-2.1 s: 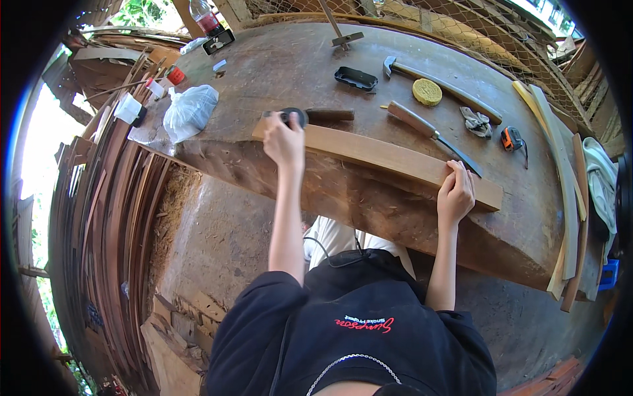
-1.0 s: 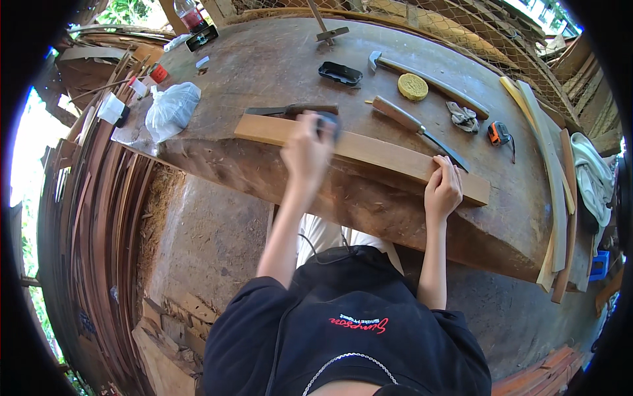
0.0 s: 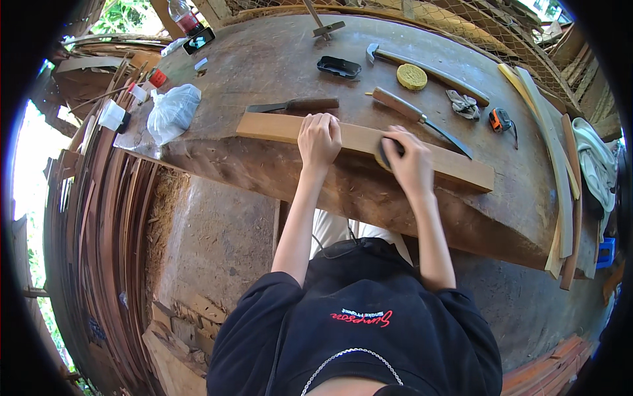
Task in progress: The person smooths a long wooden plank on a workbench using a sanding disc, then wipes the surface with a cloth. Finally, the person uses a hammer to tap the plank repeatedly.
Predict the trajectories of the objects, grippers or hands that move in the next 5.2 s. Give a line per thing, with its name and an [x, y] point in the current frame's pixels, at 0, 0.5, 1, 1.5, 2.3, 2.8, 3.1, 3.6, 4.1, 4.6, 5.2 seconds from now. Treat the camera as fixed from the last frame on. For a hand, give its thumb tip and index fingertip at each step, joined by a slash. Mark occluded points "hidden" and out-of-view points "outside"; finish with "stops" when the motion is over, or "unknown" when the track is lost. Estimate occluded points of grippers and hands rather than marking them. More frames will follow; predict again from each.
round black sanding disc: [390, 152] [364, 141] [431, 151] [480, 168] [408, 148] [477, 167] [366, 143] [391, 143] [459, 161] [465, 171] [407, 158]
right hand: [393, 140]/[395, 135] [369, 128]/[371, 126] [428, 134]/[430, 133] [480, 153]/[480, 152] [408, 130]/[410, 128] [477, 151]/[478, 151] [372, 128]/[375, 129] [394, 127]/[397, 117] [457, 143]/[463, 140] [464, 143]/[472, 149] [413, 108]/[407, 131]

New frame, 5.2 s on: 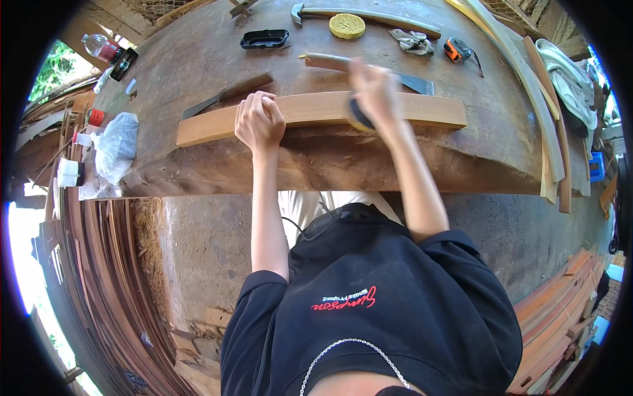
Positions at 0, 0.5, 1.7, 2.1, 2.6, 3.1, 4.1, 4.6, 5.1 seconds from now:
round black sanding disc: [363, 113] [314, 114] [314, 109] [435, 107] [404, 106] [302, 107] [456, 117] [278, 97] [292, 82]
left hand: [263, 97]/[272, 97] [262, 96]/[271, 98] [263, 94]/[272, 97] [268, 96]/[277, 98] [266, 96]/[276, 98] [264, 94]/[273, 97] [262, 94]/[269, 95] [273, 85]/[268, 76] [289, 60]/[285, 62]
right hand: [355, 58]/[356, 84] [294, 64]/[307, 88] [293, 62]/[303, 79] [429, 59]/[426, 83] [393, 58]/[393, 83] [280, 66]/[291, 80] [447, 70]/[444, 95] [276, 56]/[274, 73] [422, 73]/[416, 88]

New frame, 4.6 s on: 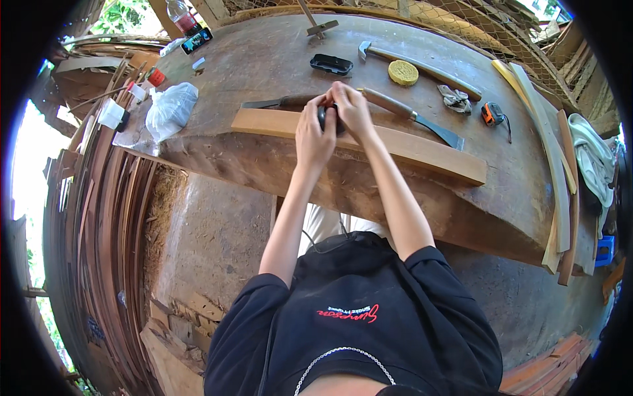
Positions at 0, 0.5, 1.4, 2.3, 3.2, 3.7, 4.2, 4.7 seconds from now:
round black sanding disc: [329, 119] [343, 109] [264, 118] [404, 141] [401, 145] [364, 130] [265, 114] [391, 140]
left hand: [329, 106]/[326, 98] [346, 90]/[342, 90] [267, 106]/[267, 104] [414, 132]/[414, 127] [402, 135]/[404, 133] [371, 119]/[372, 119] [272, 100]/[271, 98] [395, 129]/[393, 123]
right hand: [337, 83]/[331, 97] [455, 128]/[447, 141] [455, 133]/[449, 147] [457, 132]/[450, 146] stops

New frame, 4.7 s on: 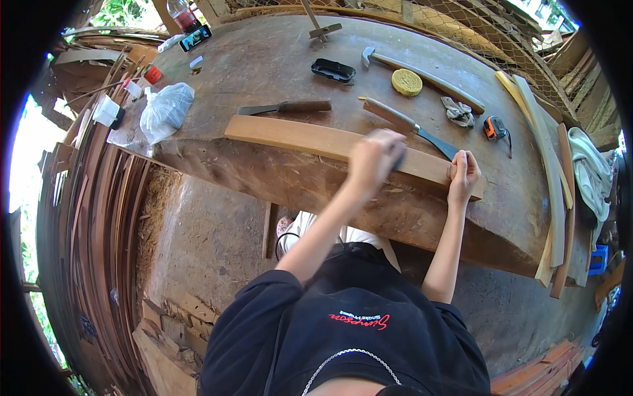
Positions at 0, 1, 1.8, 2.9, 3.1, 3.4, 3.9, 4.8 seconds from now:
round black sanding disc: [391, 151] [243, 119] [279, 122] [318, 128] [254, 118] [398, 158] [316, 121] [392, 156]
left hand: [395, 141]/[393, 134] [245, 106]/[242, 105] [287, 110]/[288, 114] [323, 118]/[322, 118] [256, 105]/[253, 105] [406, 148]/[403, 144] [322, 113]/[324, 114] [398, 147]/[397, 142]

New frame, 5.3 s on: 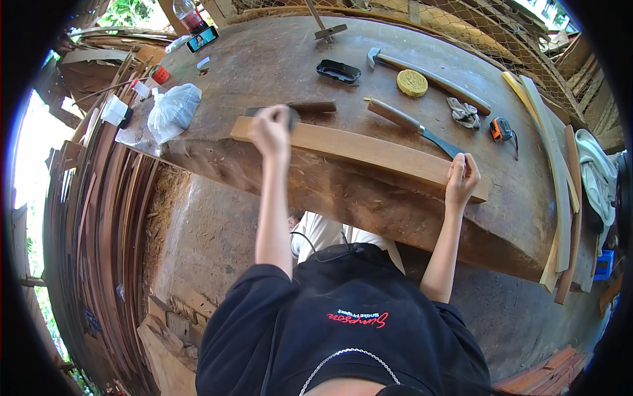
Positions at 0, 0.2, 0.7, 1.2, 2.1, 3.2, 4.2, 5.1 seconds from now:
round black sanding disc: [284, 120] [402, 158] [318, 162] [305, 168] [306, 173] [356, 140] [358, 136] [252, 124]
left hand: [288, 110]/[287, 107] [408, 153]/[408, 148] [322, 148]/[321, 140] [306, 154]/[305, 148] [308, 158]/[306, 153] [363, 127]/[361, 120] [359, 122]/[360, 119] [254, 110]/[253, 108]
right hand: [459, 152]/[453, 167] [459, 154]/[453, 169] [436, 154]/[436, 160] [385, 163]/[400, 135] [383, 158]/[396, 137] [408, 134]/[406, 126] [423, 129]/[417, 118] [419, 127]/[416, 114]

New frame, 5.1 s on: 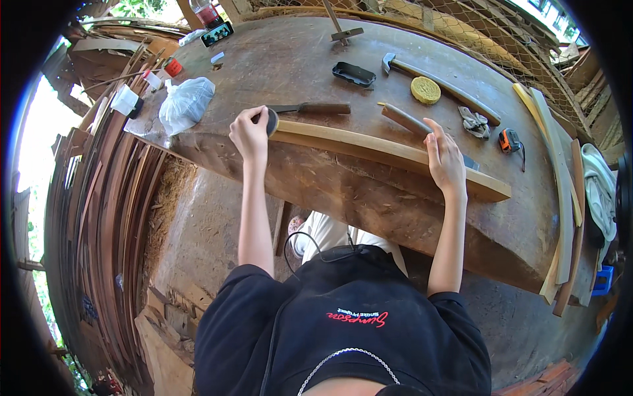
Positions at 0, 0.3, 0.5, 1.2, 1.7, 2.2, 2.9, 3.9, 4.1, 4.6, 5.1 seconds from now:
round black sanding disc: [266, 122] [395, 149] [320, 122] [318, 120] [382, 147] [329, 126] [353, 135] [290, 113] [302, 116] [265, 117] [405, 148]
left hand: [269, 107]/[267, 106] [403, 141]/[404, 136] [326, 111]/[324, 108] [321, 109]/[321, 108] [390, 137]/[389, 130] [335, 114]/[333, 111] [360, 123]/[359, 118] [293, 99]/[291, 98] [307, 102]/[304, 101] [271, 102]/[269, 102] [404, 125]/[406, 124]

